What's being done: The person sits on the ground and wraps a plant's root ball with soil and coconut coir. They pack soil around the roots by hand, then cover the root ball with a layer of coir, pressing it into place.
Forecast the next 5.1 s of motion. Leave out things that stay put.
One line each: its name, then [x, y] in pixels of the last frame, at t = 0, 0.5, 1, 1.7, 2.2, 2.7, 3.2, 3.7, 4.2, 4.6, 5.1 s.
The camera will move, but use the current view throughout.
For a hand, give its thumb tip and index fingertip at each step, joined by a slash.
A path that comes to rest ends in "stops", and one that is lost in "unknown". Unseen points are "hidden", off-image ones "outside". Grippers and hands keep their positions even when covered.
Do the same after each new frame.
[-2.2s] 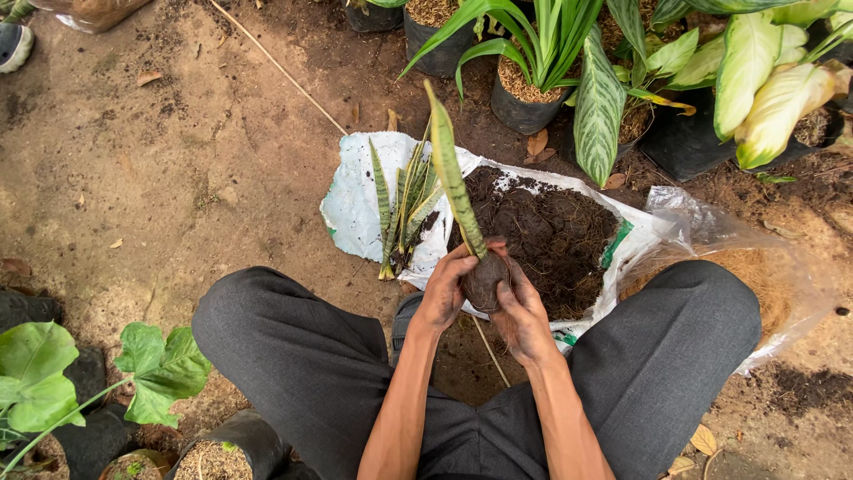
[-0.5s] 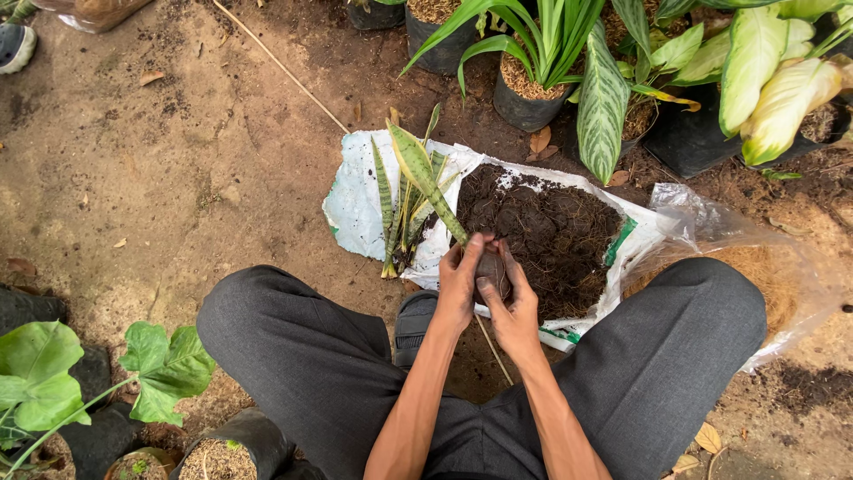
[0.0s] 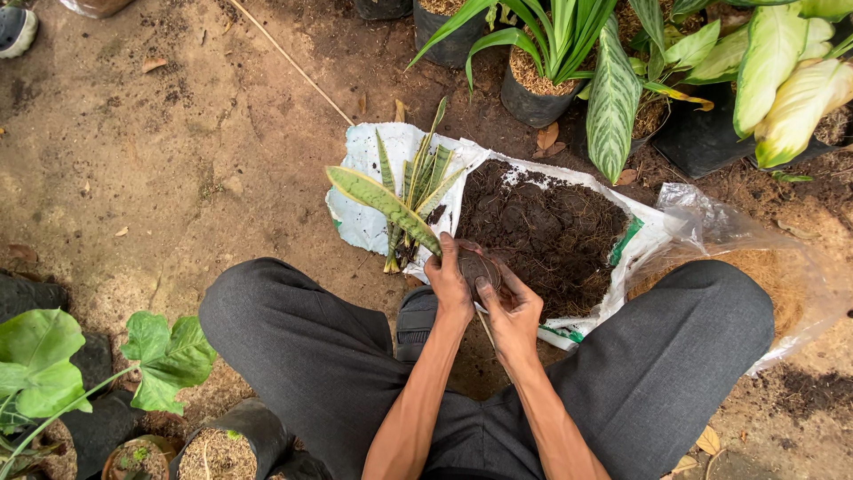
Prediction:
snake plant with soil root ball: [449, 255] [441, 254] [438, 261] [452, 253] [466, 255] [474, 254] [448, 259] [454, 250] [463, 263] [479, 263] [491, 245]
left hand: [443, 235]/[464, 244] [441, 232]/[453, 242] [446, 233]/[453, 242] [481, 250]/[469, 235] [479, 249]/[498, 243] [485, 244]/[498, 244] [452, 240]/[471, 253] [465, 239]/[481, 247] [471, 250]/[491, 260] [511, 261]/[500, 256] [461, 240]/[509, 237]
right hand: [479, 282]/[491, 260] [464, 291]/[469, 268] [480, 283]/[480, 263] [488, 282]/[498, 258] [508, 280]/[506, 256] [510, 280]/[510, 257] [500, 274]/[510, 246] [501, 271]/[515, 242] [494, 271]/[496, 250] [529, 262]/[501, 249] [572, 267]/[529, 262]

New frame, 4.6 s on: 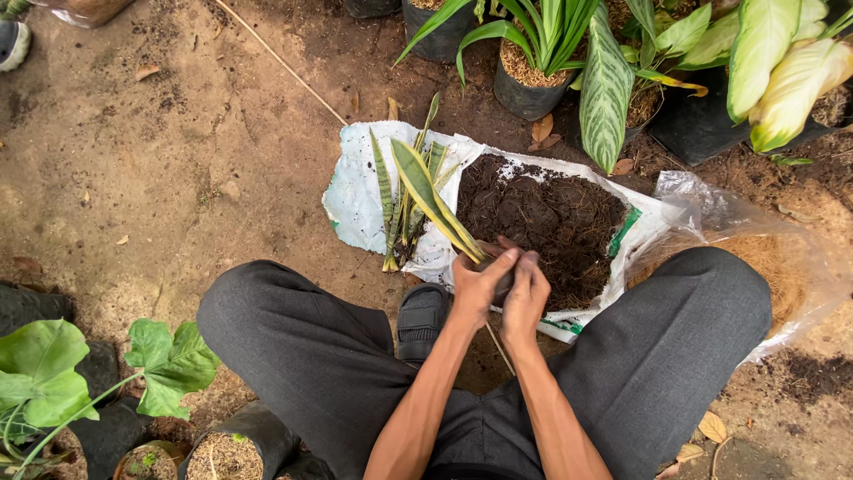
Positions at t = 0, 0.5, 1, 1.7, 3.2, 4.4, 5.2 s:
snake plant with soil root ball: [480, 259] [492, 240] [557, 272] [567, 284] [408, 229] [418, 226] [431, 223]
left hand: [512, 256]/[502, 251] [461, 235]/[509, 231] [510, 243]/[551, 266] [528, 248]/[574, 276] [400, 228]/[418, 218] [415, 219]/[433, 215] [424, 215]/[442, 210]
right hand: [530, 255]/[501, 244] [574, 258]/[530, 256] [622, 303]/[588, 285] [617, 318]/[601, 308] [493, 227]/[512, 212] [489, 224]/[495, 205] [507, 219]/[514, 217]

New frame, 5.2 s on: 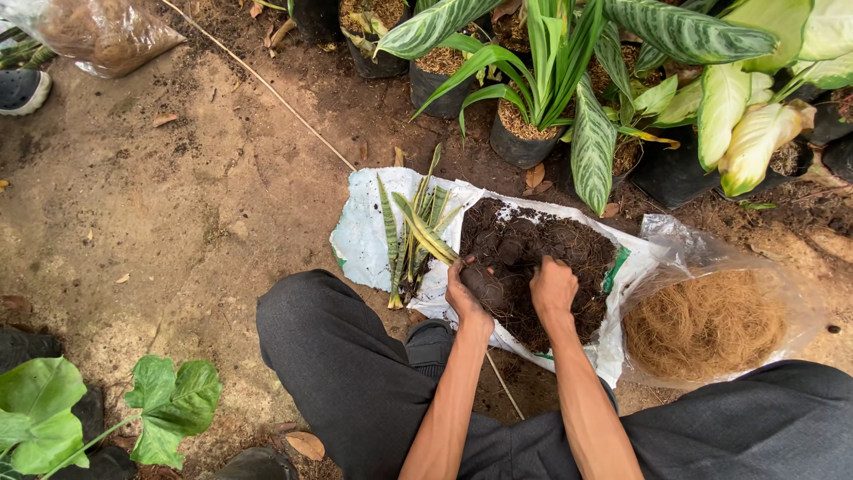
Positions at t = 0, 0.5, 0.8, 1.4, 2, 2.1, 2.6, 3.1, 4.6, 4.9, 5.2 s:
snake plant with soil root ball: [461, 265] [501, 270] [509, 277] [515, 277] [524, 281] stops
left hand: [454, 257]/[472, 253] [491, 262]/[515, 263] [494, 268]/[526, 272] [503, 275]/[523, 272] [512, 283]/[521, 284] [516, 286]/[519, 284] [519, 288]/[524, 280] [520, 286]/[527, 279] [529, 291]/[531, 279] stops
right hand: [535, 261]/[541, 259] [565, 275]/[558, 265] [567, 284]/[563, 274] [563, 286]/[557, 271] [538, 297]/[544, 280] [537, 296]/[539, 282] [539, 302]/[541, 286] [545, 298]/[546, 283] [543, 302]/[544, 287] [546, 303]/[546, 286] [554, 294]/[557, 283]

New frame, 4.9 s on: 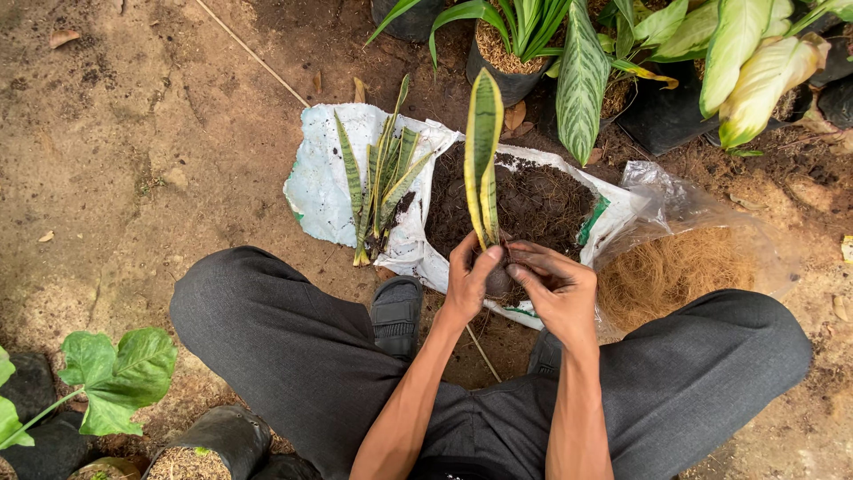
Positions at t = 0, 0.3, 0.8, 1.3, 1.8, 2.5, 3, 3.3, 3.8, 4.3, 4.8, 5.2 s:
snake plant with soil root ball: [490, 245] [492, 245] [477, 242] [487, 242] [495, 238] [487, 239] [487, 246] [499, 238] [569, 282] [586, 289] [561, 265] [558, 273]
clump of coconut coir: hidden hidden hidden hidden hidden hidden hidden hidden hidden hidden [679, 295] [655, 299]
left hand: [500, 253]/[504, 243] [500, 247]/[506, 238] [490, 244]/[492, 232] [486, 251]/[499, 238] [498, 253]/[503, 227] [490, 247]/[502, 227] [500, 243]/[511, 239] [486, 236]/[519, 232] [546, 278]/[586, 279] [604, 313]/[608, 285] [562, 263]/[574, 260] [564, 275]/[574, 271]
right hand: [516, 268]/[517, 250] [525, 258]/[528, 246] [518, 259]/[514, 246] [519, 262]/[507, 247] [518, 265]/[513, 247] [505, 266]/[513, 243] [526, 263]/[522, 255] [542, 275]/[539, 265] [581, 335]/[598, 314] [601, 335]/[597, 322] [675, 288]/[696, 281] [639, 307]/[669, 309]

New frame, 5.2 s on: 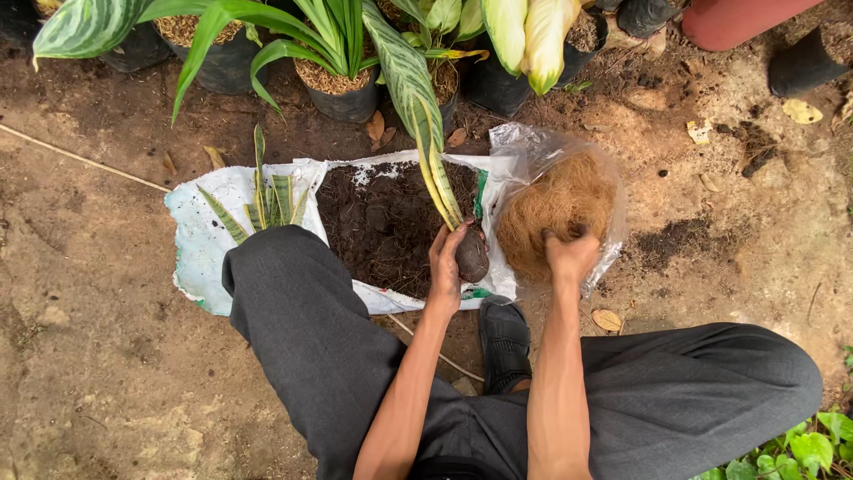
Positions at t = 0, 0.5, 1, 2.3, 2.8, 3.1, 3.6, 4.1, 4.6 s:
snake plant with soil root ball: [458, 228] [494, 247] [455, 256] [394, 261] [357, 256] [402, 266] [355, 258] [391, 259] [374, 255]
clump of coconut coir: [557, 217] [557, 229] [527, 229] [443, 227] [442, 229] [448, 233] [441, 232] stops
left hand: [462, 228]/[473, 221] [492, 246]/[511, 240] [451, 259]/[476, 249] [388, 260]/[403, 240] [338, 257]/[378, 234] [389, 261]/[407, 248] [343, 256]/[372, 232] [384, 253]/[413, 237] [363, 249]/[398, 229]
right hand: [546, 229]/[572, 221] [539, 252]/[551, 237] [525, 233]/[561, 202] [442, 235]/[449, 196] [469, 218]/[481, 184] [440, 230]/[457, 192] [481, 202]/[487, 191] [439, 236]/[451, 190] [443, 242]/[476, 188]

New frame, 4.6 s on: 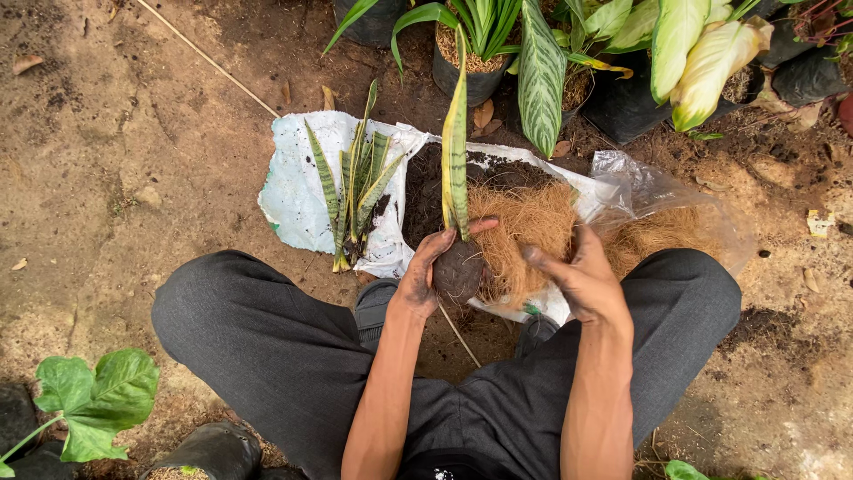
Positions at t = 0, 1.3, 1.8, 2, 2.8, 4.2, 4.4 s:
snake plant with soil root ball: [457, 239] [463, 213] [465, 212] [469, 218] [480, 208] [448, 232] [443, 233]
clump of coconut coir: [522, 241] [531, 230] [494, 247] [484, 265] [483, 244] [475, 269] [472, 265]
left hand: [453, 229]/[487, 221] [396, 224]/[456, 210] [480, 235]/[446, 217] [477, 229]/[448, 223] [457, 222]/[465, 208] [463, 247]/[467, 224] [457, 240]/[473, 215]
right hand: [523, 248]/[571, 206] [551, 232]/[562, 205] [524, 232]/[547, 186] [506, 227]/[514, 220] [460, 262]/[498, 207] [492, 251]/[504, 240] [490, 244]/[499, 234]

